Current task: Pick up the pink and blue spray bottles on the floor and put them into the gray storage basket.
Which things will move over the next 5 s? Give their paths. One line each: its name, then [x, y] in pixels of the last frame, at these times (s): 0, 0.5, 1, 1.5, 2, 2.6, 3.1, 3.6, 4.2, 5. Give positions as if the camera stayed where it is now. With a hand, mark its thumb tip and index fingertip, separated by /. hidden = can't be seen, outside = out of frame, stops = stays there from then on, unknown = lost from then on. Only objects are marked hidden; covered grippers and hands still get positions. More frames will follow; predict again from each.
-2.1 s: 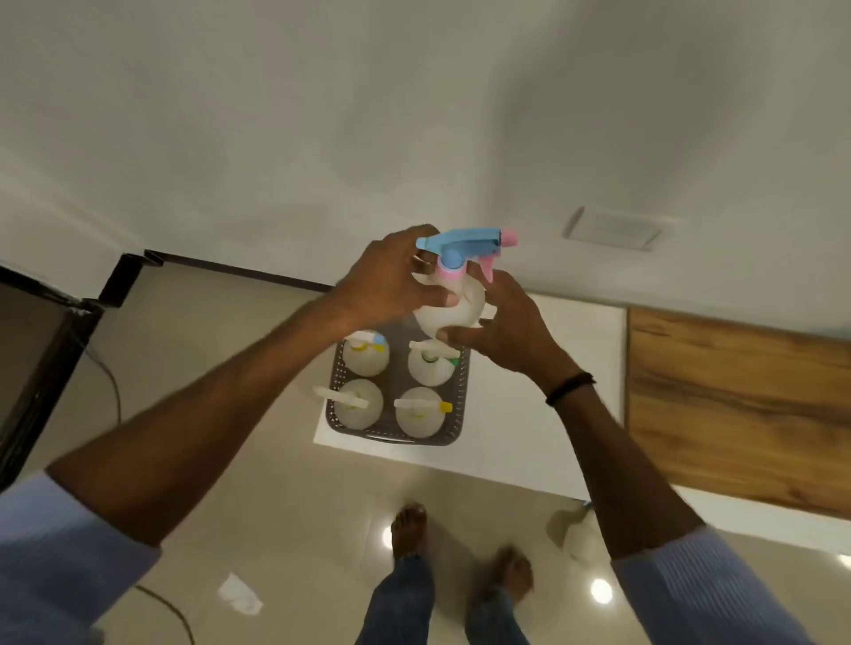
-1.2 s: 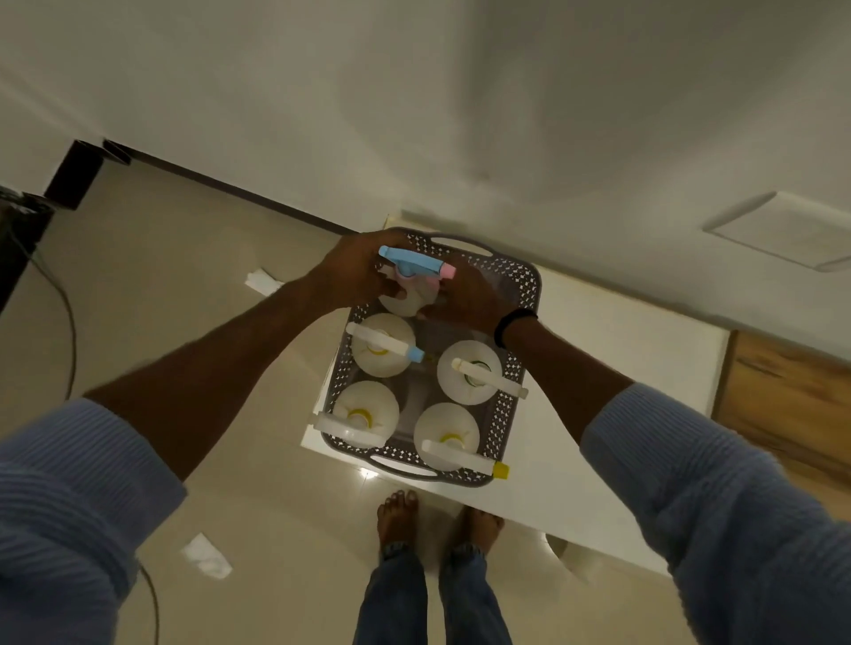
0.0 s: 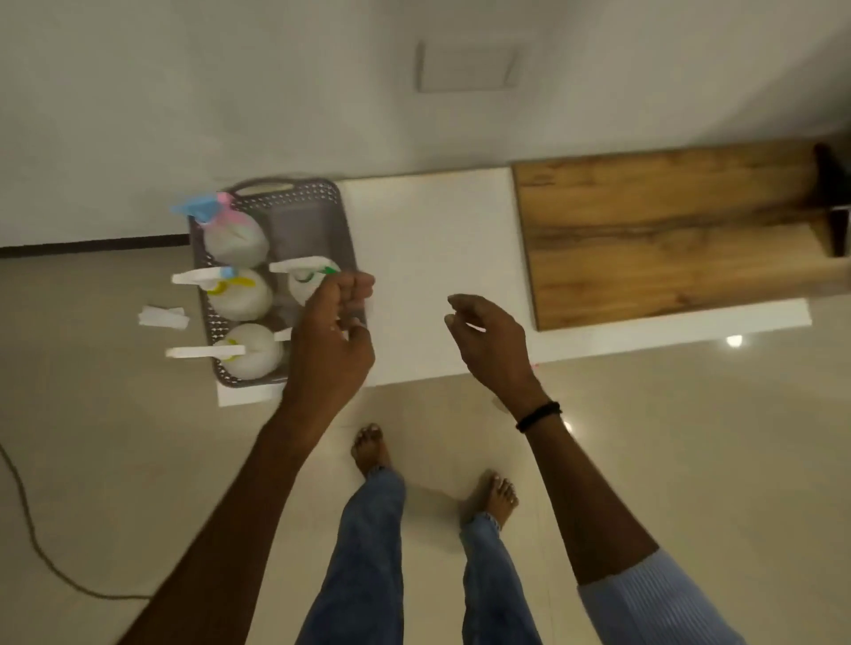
spray bottle with pink head and blue trigger: [527, 401] [527, 401] [527, 401] [536, 403] [569, 444] [432, 240] [313, 184] [299, 209] [296, 223] [307, 218]
left hand: [352, 331]/[370, 285] [528, 436]/[530, 418] [535, 395]/[520, 394] [539, 407]/[529, 397] [560, 474]/[558, 446] [448, 267]/[375, 211] [281, 134]/[277, 112] [270, 180]/[285, 179] [262, 205]/[281, 187] [245, 173]/[253, 154]
right hand: [451, 321]/[450, 306] [569, 447]/[567, 442] [545, 402]/[551, 407] [536, 411]/[544, 409] [558, 478]/[574, 452] [422, 305]/[454, 239] [321, 233]/[334, 179] [325, 234]/[319, 197] [296, 241]/[296, 202] [321, 234]/[317, 199]

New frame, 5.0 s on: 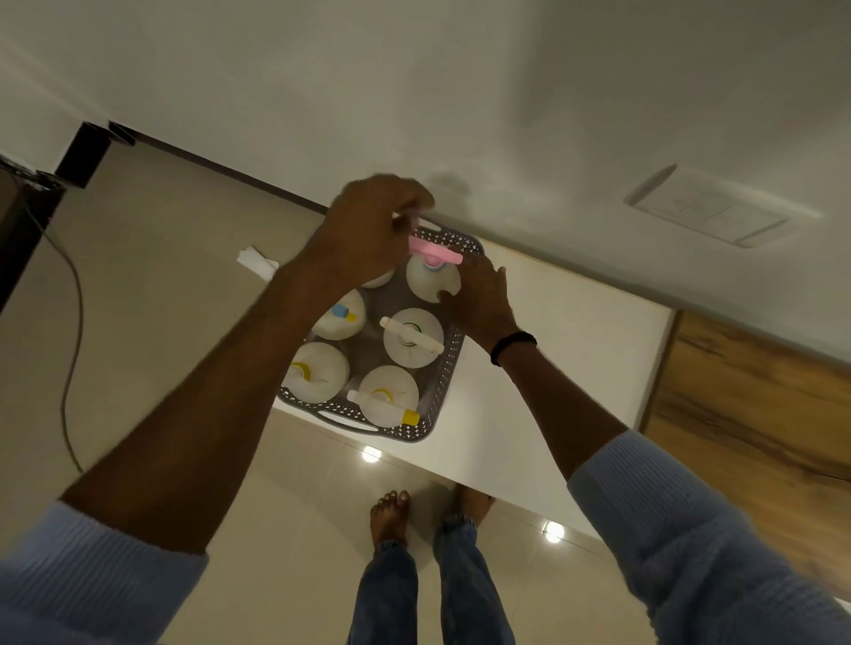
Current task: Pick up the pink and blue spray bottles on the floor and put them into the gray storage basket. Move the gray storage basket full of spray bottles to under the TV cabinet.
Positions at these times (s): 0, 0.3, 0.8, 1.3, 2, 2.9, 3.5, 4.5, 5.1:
spray bottle with blue head and pink trigger: [378, 278] [378, 278] [378, 278] [380, 259] [468, 324] outside outside outside outside
spray bottle with pink head and blue trigger: [433, 270] [433, 268] [433, 268] [446, 285] [508, 394] outside outside outside outside
gray perforated storage basket: [383, 326] [383, 326] [380, 321] [390, 329] [422, 386] [650, 601] outside outside outside
left hand: [401, 220]/[419, 203] [242, 259]/[221, 238] [276, 400]/[294, 410] [314, 395]/[337, 398] [308, 404]/[322, 408] [577, 514]/[562, 499] outside outside outside
right hand: [439, 292]/[452, 254] [480, 251]/[478, 240] [412, 219]/[420, 209] [439, 231]/[441, 248] [538, 337]/[531, 358] outside outside outside outside

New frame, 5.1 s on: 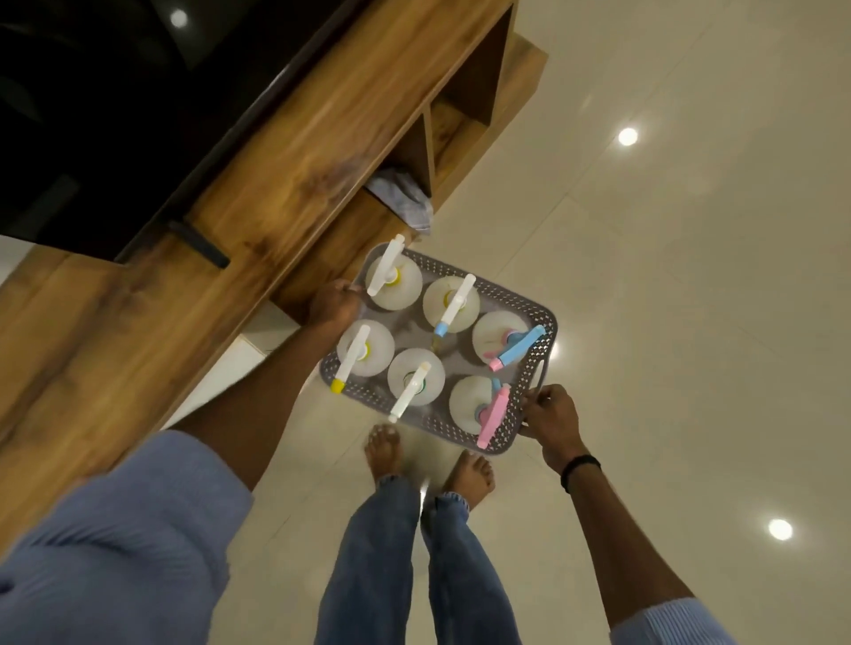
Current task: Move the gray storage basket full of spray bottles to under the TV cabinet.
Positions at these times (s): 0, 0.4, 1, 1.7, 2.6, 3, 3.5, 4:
spray bottle with blue head and pink trigger: [504, 340] [474, 325] [434, 315] [421, 305] [351, 270] [338, 259] [337, 261] hidden
spray bottle with pink head and blue trigger: [480, 406] [452, 375] [410, 362] [396, 349] [323, 311] [307, 298] [306, 297] hidden
gray perforated storage basket: [437, 348] [420, 325] [387, 316] [378, 306] [339, 288] [331, 282] stops
right hand: [522, 402]/[530, 403] [487, 379]/[497, 374] [438, 357]/[453, 355] [427, 356]/[439, 356] [350, 324]/[362, 323] [334, 309]/[343, 302] [316, 295]/[328, 292] [324, 300]/[328, 293]

